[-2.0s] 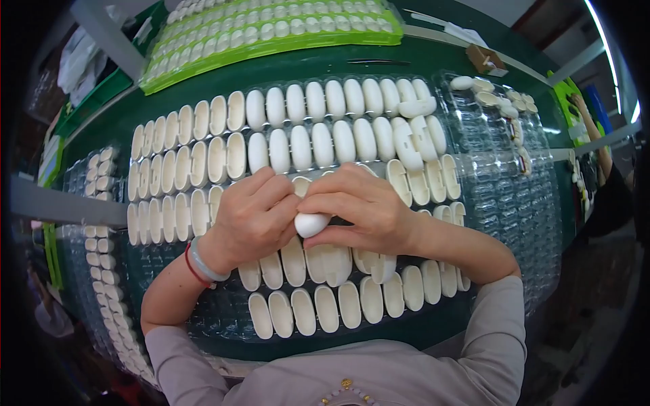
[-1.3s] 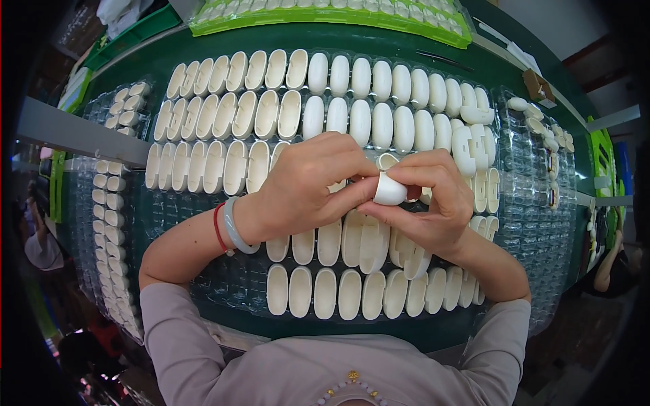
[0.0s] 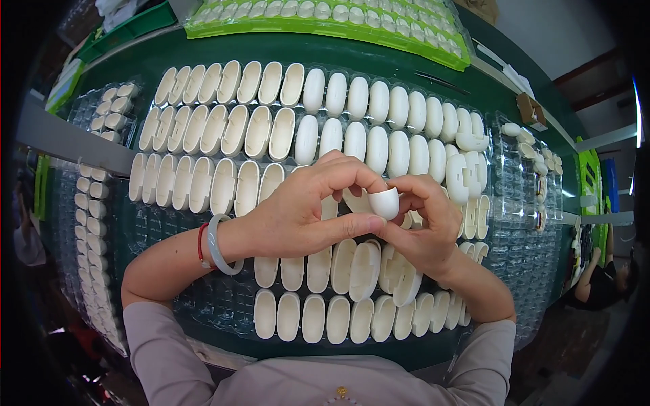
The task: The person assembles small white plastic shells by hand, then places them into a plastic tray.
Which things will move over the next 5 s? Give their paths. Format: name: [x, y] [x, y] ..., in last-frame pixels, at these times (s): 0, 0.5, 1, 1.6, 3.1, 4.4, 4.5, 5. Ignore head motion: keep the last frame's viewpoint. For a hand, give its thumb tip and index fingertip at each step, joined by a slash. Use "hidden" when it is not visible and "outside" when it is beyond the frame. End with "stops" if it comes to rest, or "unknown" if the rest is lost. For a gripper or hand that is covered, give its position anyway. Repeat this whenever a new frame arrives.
white plastic shell: [384, 203] [380, 200] [376, 195] [400, 157] hidden hidden hidden hidden
white plastic shell: [407, 285] [407, 285] [407, 285] [407, 285] [407, 285] [408, 267] [408, 262] [407, 255]
left hand: [370, 229]/[380, 199] [372, 225]/[381, 193] [372, 216]/[380, 189] [318, 146]/[335, 155] [256, 329]/[247, 304] [403, 303]/[415, 265] [403, 296]/[413, 257] [407, 286]/[413, 251]
right hand: [369, 222]/[389, 185] [359, 230]/[385, 185] [359, 229]/[380, 182] [416, 198]/[406, 173] [408, 350]/[424, 299] [433, 252]/[400, 235] [428, 249]/[392, 238] [428, 252]/[404, 233]

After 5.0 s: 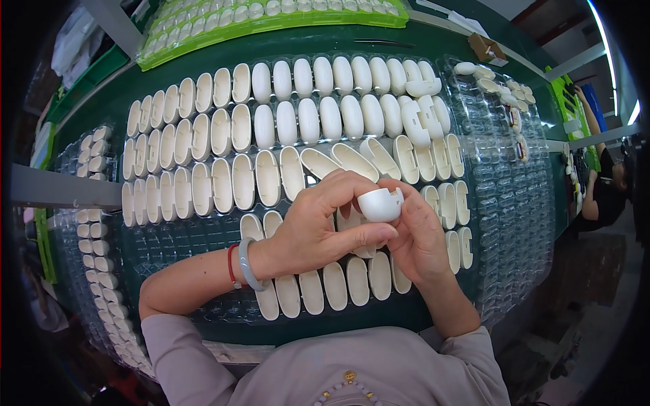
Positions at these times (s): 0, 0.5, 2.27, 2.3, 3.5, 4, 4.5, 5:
white plastic shell: [381, 205] [396, 208] [70, 248] [70, 246] hidden hidden hidden hidden
white plastic shell: [351, 222] [351, 222] [351, 222] [351, 222] [351, 222] [365, 225] [351, 253] [350, 257]
left hand: [385, 233]/[383, 198] [368, 199]/[395, 185] [79, 261]/[76, 249] [74, 257]/[71, 246] [105, 361]/[100, 354] [316, 255]/[323, 208] [352, 280]/[358, 236] [357, 280]/[353, 237]
right hand: [402, 198]/[375, 186] [386, 228]/[417, 195] [430, 188]/[421, 177] [435, 183]/[425, 174] [433, 197]/[433, 180] [372, 253]/[377, 240] [368, 255]/[357, 234] [361, 261]/[347, 234]

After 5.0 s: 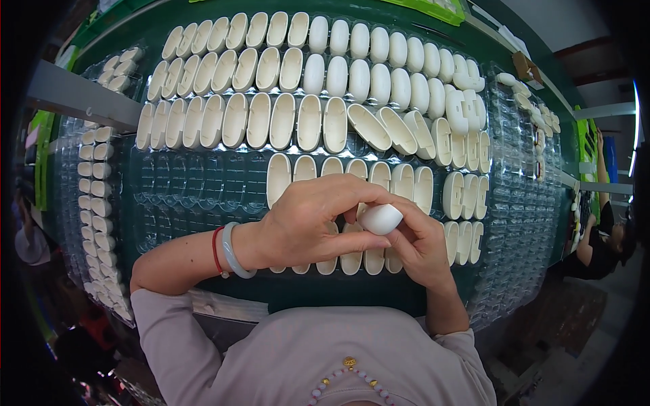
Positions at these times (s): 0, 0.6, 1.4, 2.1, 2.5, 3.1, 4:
white plastic shell: [381, 218] [378, 210] [373, 239] [360, 263] [107, 203] [90, 259] hidden
white plastic shell: [402, 182] [402, 182] [402, 182] [402, 182] [402, 182] [430, 187] [441, 207]
left hand: [378, 246]/[387, 199] [379, 238]/[385, 186] [359, 260]/[380, 224] [339, 283]/[355, 249] [114, 224]/[108, 212] [89, 263]/[92, 265] [77, 270]/[69, 264]
right hand: [381, 230]/[374, 199] [379, 241]/[372, 225] [384, 257]/[377, 236] [379, 265]/[370, 249] [414, 201]/[420, 188] [442, 194]/[444, 189] [427, 214]/[432, 204]

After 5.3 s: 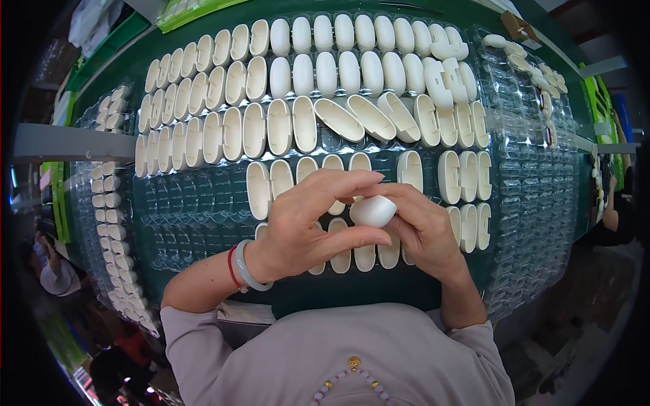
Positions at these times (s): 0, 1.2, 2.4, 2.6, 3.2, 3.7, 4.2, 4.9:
white plastic shell: [373, 211] [399, 209] [393, 215] [386, 207] [86, 273] [110, 286] hidden hidden
white plastic shell: [388, 252] [388, 252] [388, 252] [388, 252] [384, 241] [402, 216] [401, 184] [398, 201]
left hand: [376, 242]/[372, 174] [368, 194]/[388, 185] [379, 231]/[397, 189] [377, 239]/[391, 181] [92, 278]/[87, 273] [114, 290]/[114, 287] [111, 293]/[109, 285] [103, 279]/[100, 278]
right hand: [380, 220]/[371, 197] [388, 239]/[404, 208] [392, 231]/[400, 207] [408, 213]/[410, 194] [391, 241]/[396, 232] [422, 208]/[428, 212] [414, 201]/[404, 204] [394, 220]/[405, 204]

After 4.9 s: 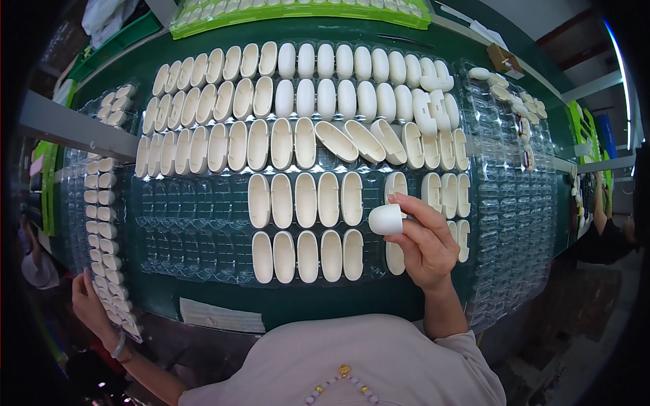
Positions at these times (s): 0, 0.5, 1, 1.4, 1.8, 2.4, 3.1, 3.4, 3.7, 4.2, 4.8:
white plastic shell: [386, 219] [374, 223] [367, 216] [366, 217] [373, 221] [382, 219] [378, 215] [307, 256] [94, 259] [99, 264] hidden
left hand: [89, 275]/[86, 275] [368, 252]/[394, 203] [375, 242]/[372, 198] [375, 245]/[370, 203] [378, 246]/[375, 206] [363, 203]/[380, 196] [367, 233]/[378, 203] [306, 262]/[302, 251] [99, 268]/[97, 262] [100, 274]/[101, 271] [226, 251]/[220, 238]
right hand: [381, 236]/[392, 222] [376, 238]/[377, 222] [366, 232]/[376, 201] [365, 235]/[373, 204] [366, 233]/[382, 201] [375, 240]/[394, 211] [373, 237]/[389, 211] [377, 245]/[375, 226] [395, 217]/[391, 204] [406, 216]/[400, 205] [380, 250]/[364, 244]

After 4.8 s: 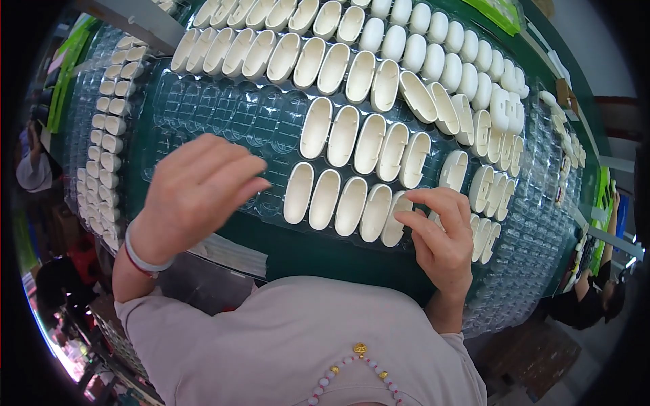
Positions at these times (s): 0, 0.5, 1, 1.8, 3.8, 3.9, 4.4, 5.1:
white plastic shell: [396, 218] [415, 220] [412, 192] [408, 190] [415, 192] [417, 190] [420, 198] [434, 202]
left hand: [247, 180]/[246, 162] [386, 226]/[422, 174] [399, 221]/[420, 180] [402, 211]/[413, 176] [411, 185]/[416, 186] [412, 183]/[419, 185] [412, 186]/[412, 192] [403, 196]/[428, 180]
right hand: [415, 223]/[406, 212] [417, 235]/[416, 223] [405, 214]/[416, 186] [397, 212]/[419, 180] [407, 201]/[420, 165] unknown

